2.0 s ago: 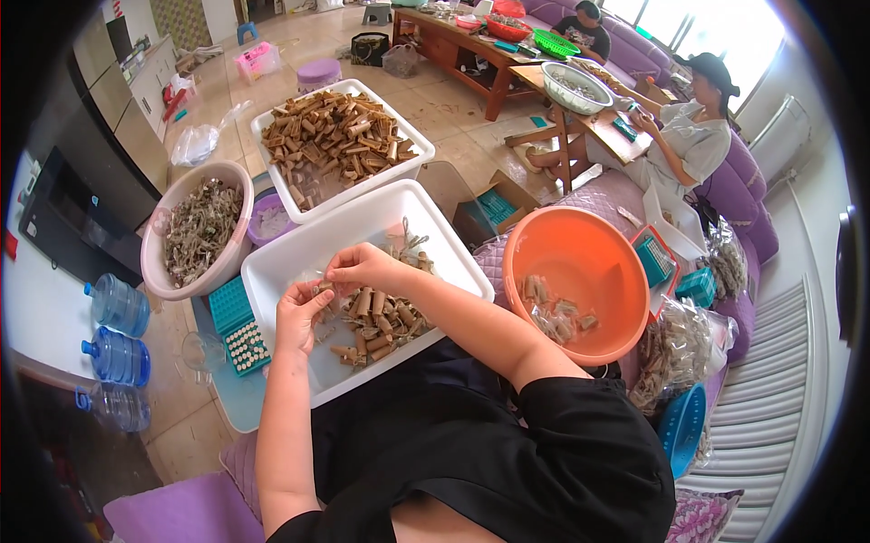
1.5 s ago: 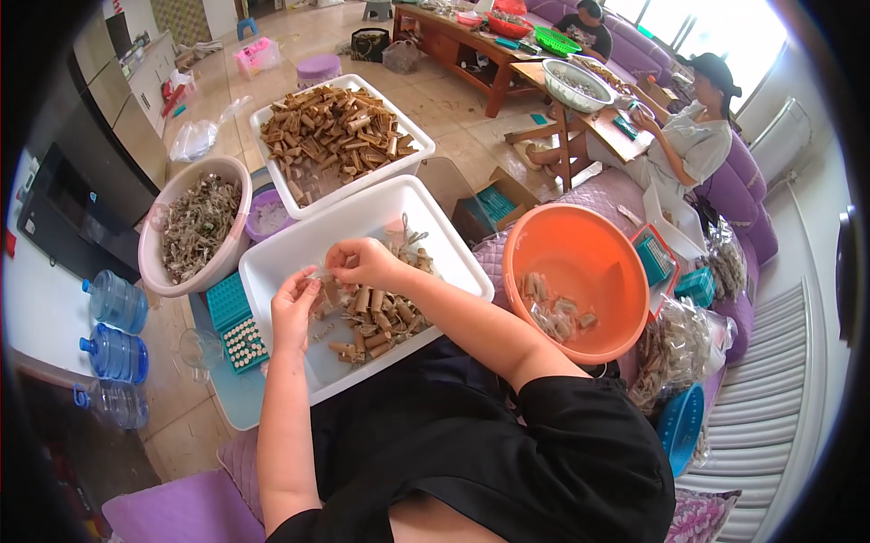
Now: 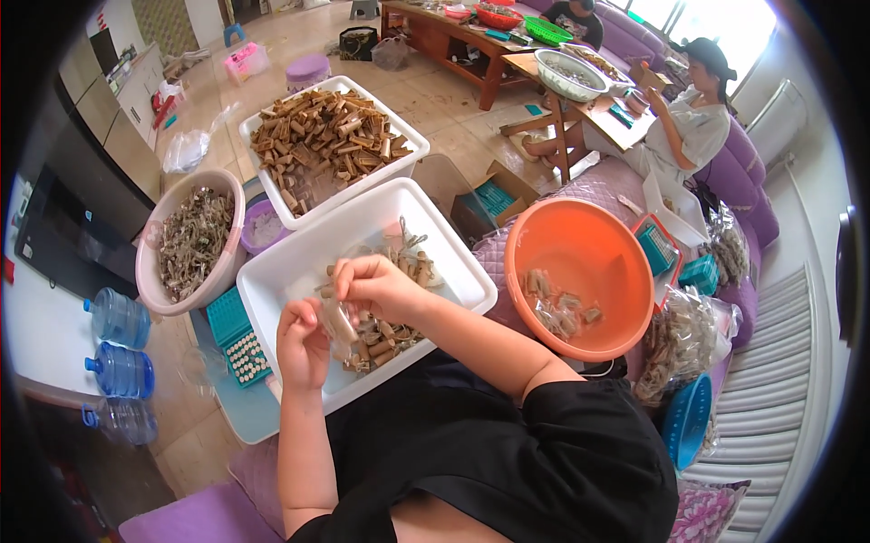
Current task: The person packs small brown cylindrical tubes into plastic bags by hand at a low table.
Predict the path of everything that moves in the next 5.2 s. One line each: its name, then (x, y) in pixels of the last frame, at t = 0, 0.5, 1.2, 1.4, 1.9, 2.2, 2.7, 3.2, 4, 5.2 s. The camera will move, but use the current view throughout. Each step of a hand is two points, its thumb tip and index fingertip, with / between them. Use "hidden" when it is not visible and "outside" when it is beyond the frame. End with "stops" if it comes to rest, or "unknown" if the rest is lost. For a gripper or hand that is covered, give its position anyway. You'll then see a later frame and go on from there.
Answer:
small clear plastic bag: (336, 322) (332, 367) (390, 403) (411, 416) hidden hidden hidden hidden hidden hidden
brown cylindrical tube with string: (340, 323) (335, 367) (394, 403) (412, 417) hidden hidden hidden hidden hidden hidden
small clear plastic bag: hidden hidden hidden hidden hidden hidden (258, 401) (317, 333) (297, 315) (332, 282)
left hand: (305, 316)/(304, 318) (315, 348)/(304, 361) (382, 390)/(346, 403) (402, 405)/(363, 413) (267, 396)/(259, 401) (295, 393)/(287, 392) (273, 403)/(266, 406) (330, 346)/(323, 335) (287, 324)/(293, 315) (327, 295)/(329, 290)
right hand: (340, 288)/(342, 293) (332, 328)/(339, 335) (382, 379)/(394, 394) (413, 388)/(429, 399) (576, 285)/(581, 288) (560, 249)/(562, 251) (466, 239)/(460, 240) (341, 326)/(338, 323) (348, 326)/(339, 316) (366, 280)/(361, 264)

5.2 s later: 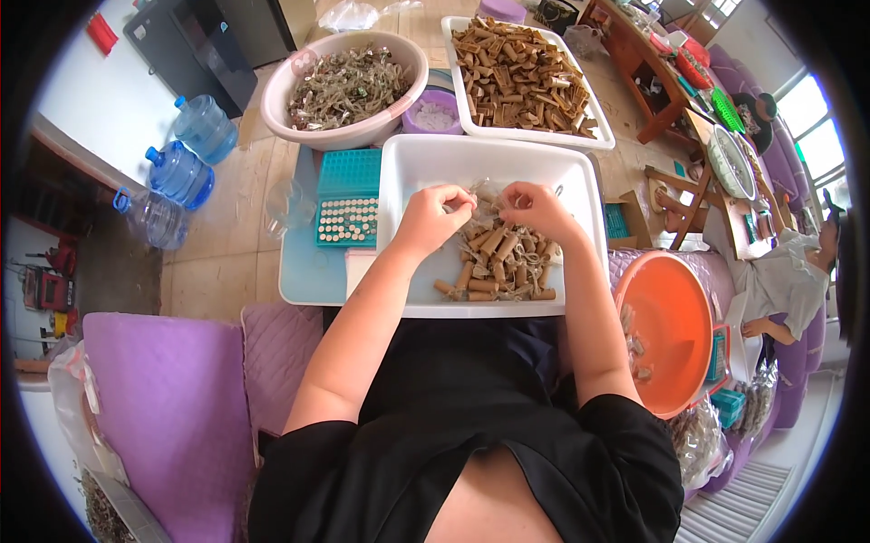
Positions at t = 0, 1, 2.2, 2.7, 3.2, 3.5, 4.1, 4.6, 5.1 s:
brown cylindrical tube with string: (504, 204) (506, 183) (485, 199) (479, 196) (470, 208) (472, 218) (484, 206) (486, 205) (486, 212)
left hand: (471, 209)/(473, 206) (469, 210)/(470, 208) (490, 218)/(488, 210) (478, 187)/(483, 187) (467, 181)/(473, 179) (473, 194)/(477, 187) (473, 190)/(482, 187) (468, 185)/(477, 180) (465, 192)/(474, 184)
right hand: (504, 218)/(506, 202) (513, 178)/(510, 170) (489, 191)/(489, 181) (479, 200)/(479, 176) (489, 190)/(492, 175) (481, 189)/(480, 179) (608, 194)/(616, 182) (499, 192)/(497, 190) (503, 191)/(500, 190)

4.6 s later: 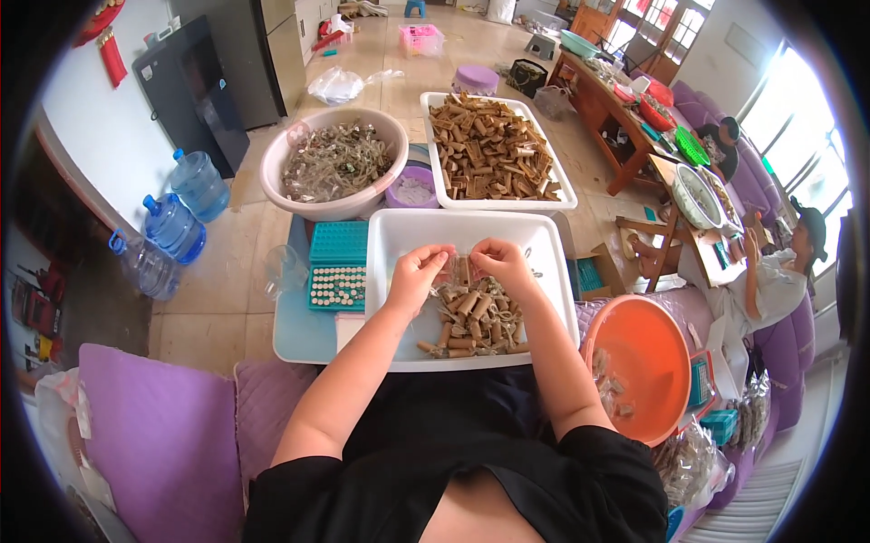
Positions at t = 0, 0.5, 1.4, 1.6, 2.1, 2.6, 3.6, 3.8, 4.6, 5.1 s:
small clear plastic bag: (459, 267) (459, 274) (482, 299) (474, 383) (480, 421) (614, 380) hidden hidden hidden hidden
brown cylindrical tube with string: (461, 270) (461, 277) (471, 361) (473, 385) (483, 422) hidden hidden hidden hidden hidden
small clear plastic bag: hidden hidden hidden hidden hidden hidden (330, 319) (309, 319) (350, 327) (341, 310)
left hand: (445, 253)/(453, 248) (442, 259)/(449, 252) (478, 311)/(446, 306) (464, 371)/(428, 363) (462, 419)/(423, 407) (340, 350)/(336, 340) (320, 333)/(320, 333) (311, 338)/(308, 338) (362, 371)/(355, 366) (332, 342)/(326, 341)
right hand: (472, 258)/(471, 256) (476, 256)/(473, 256) (482, 303)/(479, 312) (476, 363)/(479, 376) (484, 416)/(495, 424) (614, 359)/(619, 367) (598, 327)/(602, 328) (594, 325)/(598, 325) (602, 307)/(602, 310) (576, 298)/(574, 301)

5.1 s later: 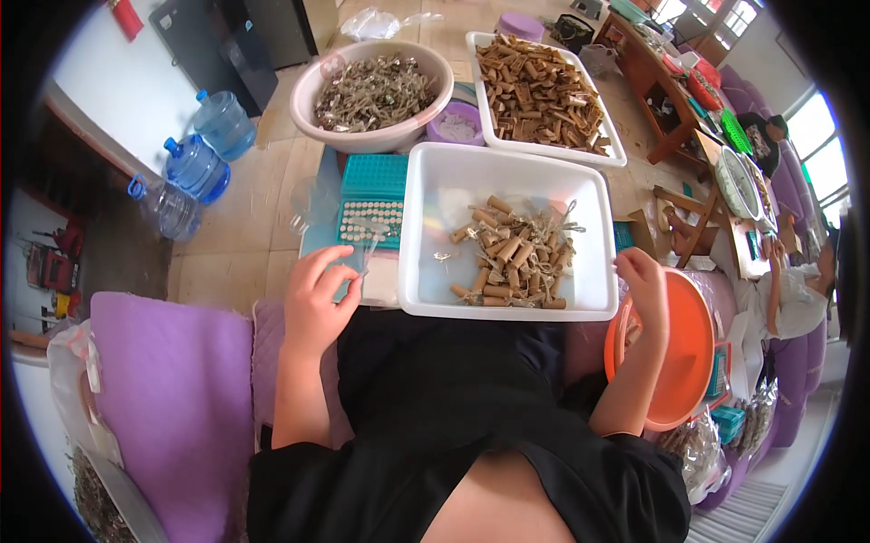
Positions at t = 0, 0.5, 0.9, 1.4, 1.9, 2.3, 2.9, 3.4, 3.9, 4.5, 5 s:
small clear plastic bag: (370, 250) (495, 239) (462, 201) (464, 201) (462, 203) (459, 200) (471, 202) (483, 222) (489, 221) (487, 238) (476, 198)
left hand: (358, 285)/(352, 283) (482, 304)/(492, 251) (469, 167)/(473, 167) (446, 177)/(450, 175) (450, 177)/(453, 179) (458, 183)/(460, 182) (453, 175)/(459, 177) (484, 219)/(479, 219) (486, 234)/(482, 231) (487, 247)/(487, 245) (471, 185)/(475, 178)
right hand: (617, 260)/(614, 263) (516, 252)/(513, 250) (472, 251)/(476, 249) (439, 300)/(442, 288) (470, 226)/(465, 220) (489, 223)/(482, 207) (491, 209)/(484, 200) (489, 202)/(480, 199) (489, 208)/(478, 201) (487, 216)/(480, 215) (529, 176)/(525, 176)

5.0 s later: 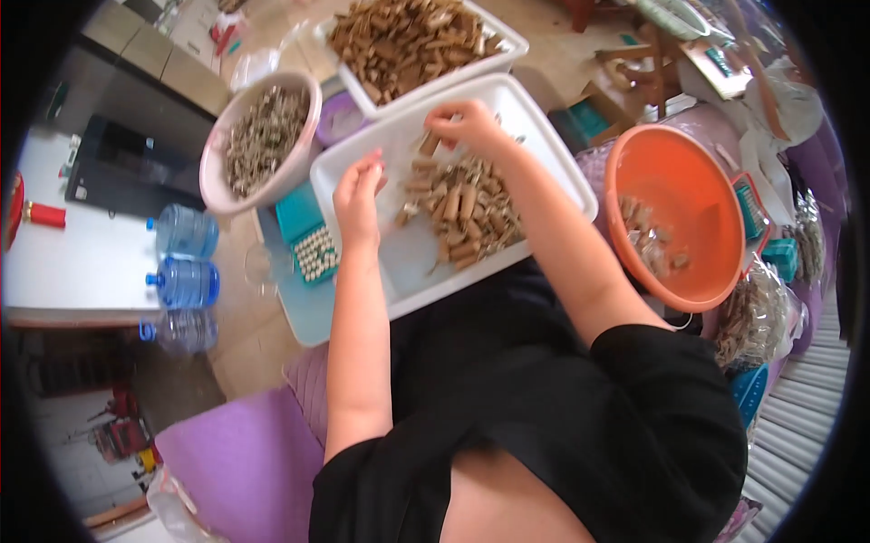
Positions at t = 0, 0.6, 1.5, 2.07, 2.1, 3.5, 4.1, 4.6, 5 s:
small clear plastic bag: (390, 176) (410, 175) (414, 174) (414, 168) (416, 167) (403, 178) (403, 177) (412, 179) (413, 171)
brown cylindrical tube with string: (430, 143) (420, 155) (427, 160) (427, 160) (428, 159) hidden (409, 176) (417, 174) (420, 168)
left hand: (376, 168)/(378, 159) (397, 171)/(403, 169) (415, 182)/(409, 180) (414, 180)/(405, 167) (414, 181)/(405, 167) (394, 169)/(390, 158) (388, 166)/(396, 157) (394, 170)/(399, 163) (387, 166)/(394, 157)
right hand: (429, 123)/(428, 125) (413, 139)/(408, 139) (432, 147)/(424, 141) (429, 144)/(427, 141) (430, 144)/(428, 141) (402, 183)/(396, 167) (405, 161)/(402, 150) (435, 108)/(434, 108) (496, 97)/(497, 87)

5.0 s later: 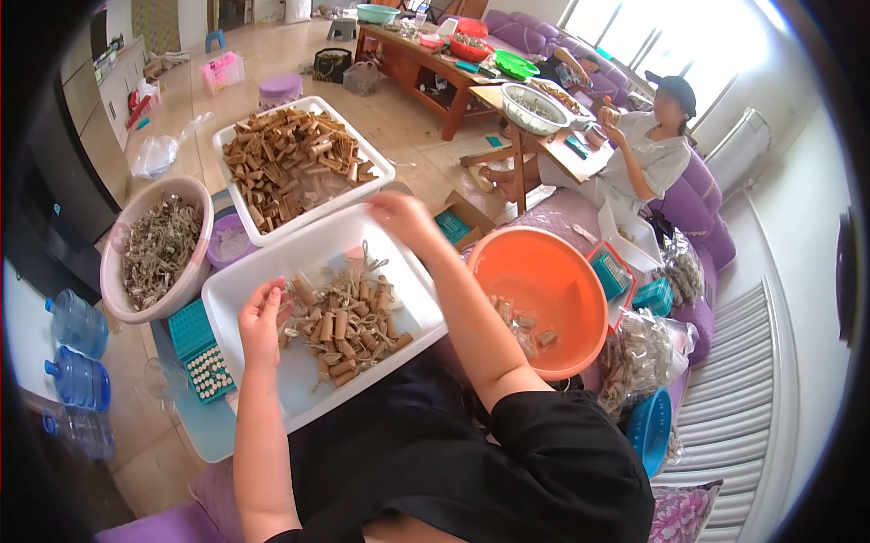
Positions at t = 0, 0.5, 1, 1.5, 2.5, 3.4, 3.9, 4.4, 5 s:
small clear plastic bag: (298, 293) (298, 301) (307, 304) (311, 305) (523, 263) (422, 398) (519, 328) hidden hidden
brown cylindrical tube with string: (303, 291) (302, 303) (311, 307) (312, 308) (523, 266) (431, 398) hidden hidden hidden
left hand: (275, 288)/(281, 279) (278, 292)/(281, 280) (291, 297)/(293, 280) (280, 301)/(284, 298) (337, 381)/(300, 380) (235, 375)/(224, 383) (218, 389)/(208, 399) (231, 407)/(226, 407) (251, 419)/(244, 413)
right hand: (371, 221)/(373, 210) (303, 288)/(304, 285) (314, 285)/(311, 283) (319, 289)/(320, 291) (537, 253)/(526, 261) (425, 389)/(429, 380) (512, 311)/(518, 310) (443, 292)/(440, 287) (340, 465)/(316, 460)

